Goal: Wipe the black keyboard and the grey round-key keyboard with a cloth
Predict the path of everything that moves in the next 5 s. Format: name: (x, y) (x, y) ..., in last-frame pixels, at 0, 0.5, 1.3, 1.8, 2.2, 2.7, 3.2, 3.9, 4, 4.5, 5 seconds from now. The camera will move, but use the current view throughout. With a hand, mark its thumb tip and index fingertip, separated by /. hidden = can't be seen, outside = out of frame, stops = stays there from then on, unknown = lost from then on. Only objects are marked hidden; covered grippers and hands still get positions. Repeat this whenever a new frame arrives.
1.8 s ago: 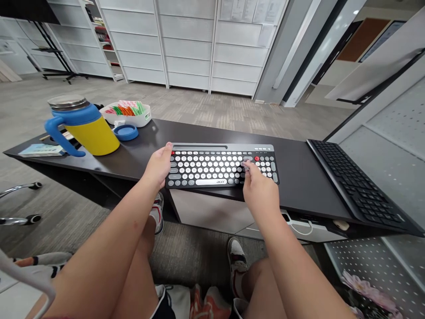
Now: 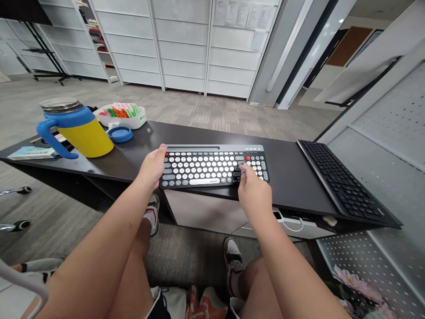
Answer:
purple striped cloth: (242, 168) (217, 183) (257, 169) (225, 181) (232, 190) (236, 172) (241, 187) (240, 189) (243, 195) (279, 164) (269, 167)
right hand: (245, 175)/(241, 167) (224, 189)/(214, 181) (261, 171)/(257, 167) (232, 186)/(220, 180) (240, 187)/(230, 188) (242, 178)/(232, 171) (248, 183)/(238, 184) (248, 188)/(244, 193) (247, 186)/(242, 192) (282, 163)/(279, 156) (275, 160)/(270, 161)

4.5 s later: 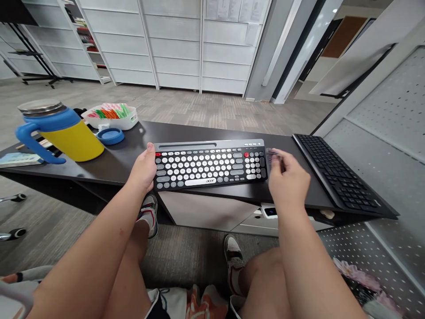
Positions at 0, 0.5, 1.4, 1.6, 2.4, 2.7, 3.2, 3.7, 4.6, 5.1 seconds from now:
purple striped cloth: (272, 160) (262, 164) (263, 158) (247, 159) (226, 160) (225, 160) (218, 161) (218, 162) (233, 159) (216, 161)
right hand: (275, 159)/(271, 152) (268, 156)/(263, 157) (264, 155)/(263, 150) (245, 159)/(241, 153) (229, 164)/(222, 159) (228, 165)/(221, 160) (223, 169)/(215, 166) (225, 169)/(217, 157) (233, 166)/(224, 157) (214, 168)/(205, 158)

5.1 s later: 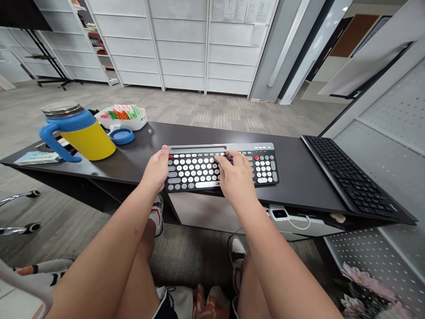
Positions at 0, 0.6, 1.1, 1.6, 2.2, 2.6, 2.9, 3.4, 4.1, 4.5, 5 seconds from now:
purple striped cloth: (226, 160) (250, 162) (246, 163) (240, 161) (206, 163) (174, 165) (168, 167) (179, 174) (198, 175) (222, 167) (208, 172)
right hand: (224, 167)/(215, 158) (255, 161)/(249, 154) (250, 165)/(242, 158) (243, 163)/(238, 159) (208, 166)/(207, 162) (177, 170)/(177, 165) (172, 171)/(171, 164) (184, 178)/(179, 168) (204, 178)/(195, 170) (227, 161)/(223, 155) (206, 172)/(205, 162)

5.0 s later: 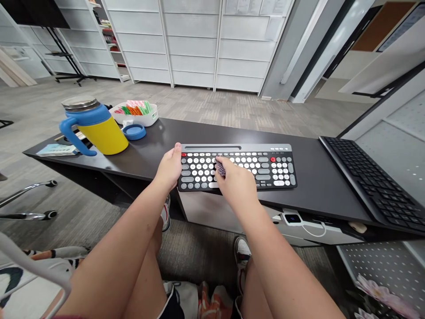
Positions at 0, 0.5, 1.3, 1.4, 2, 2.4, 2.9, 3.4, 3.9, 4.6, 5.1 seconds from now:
purple striped cloth: (220, 170) (226, 172) (272, 168) (269, 169) (254, 168) (238, 168) (225, 168) (217, 169) (202, 170) (186, 171) (185, 175)
right hand: (219, 171)/(218, 160) (227, 176)/(221, 166) (271, 170)/(271, 166) (269, 171)/(269, 167) (257, 172)/(256, 170) (242, 174)/(242, 174) (228, 174)/(232, 170) (220, 176)/(225, 168) (205, 176)/(211, 166) (182, 179)/(185, 165) (184, 183)/(186, 167)

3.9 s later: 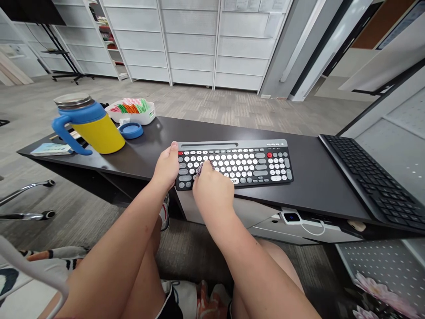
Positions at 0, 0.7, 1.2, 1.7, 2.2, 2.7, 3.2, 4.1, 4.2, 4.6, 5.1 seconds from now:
purple striped cloth: (200, 169) (184, 170) (183, 174) (182, 176) (186, 185) (297, 167) (292, 172) (251, 172) (251, 172) (244, 173) (278, 170)
right hand: (203, 175)/(209, 165) (180, 178)/(182, 163) (182, 182)/(183, 166) (185, 184)/(178, 169) (191, 193)/(178, 183) (296, 166)/(296, 157) (291, 172)/(283, 175) (254, 175)/(251, 175) (252, 175)/(250, 173) (246, 178)/(250, 166) (279, 171)/(278, 172)

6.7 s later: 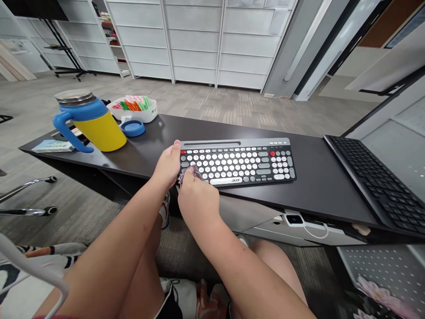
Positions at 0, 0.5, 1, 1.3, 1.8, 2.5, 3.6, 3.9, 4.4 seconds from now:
purple striped cloth: (188, 175) (182, 181) (242, 177) (317, 173) (287, 174) (243, 176) (188, 182) (182, 183) (184, 199)
right hand: (187, 183)/(190, 168) (181, 191)/(177, 175) (249, 175)/(241, 162) (313, 170)/(309, 170) (286, 174)/(282, 174) (244, 179)/(245, 173) (186, 190)/(191, 172) (179, 195)/(181, 175) (183, 209)/(174, 196)

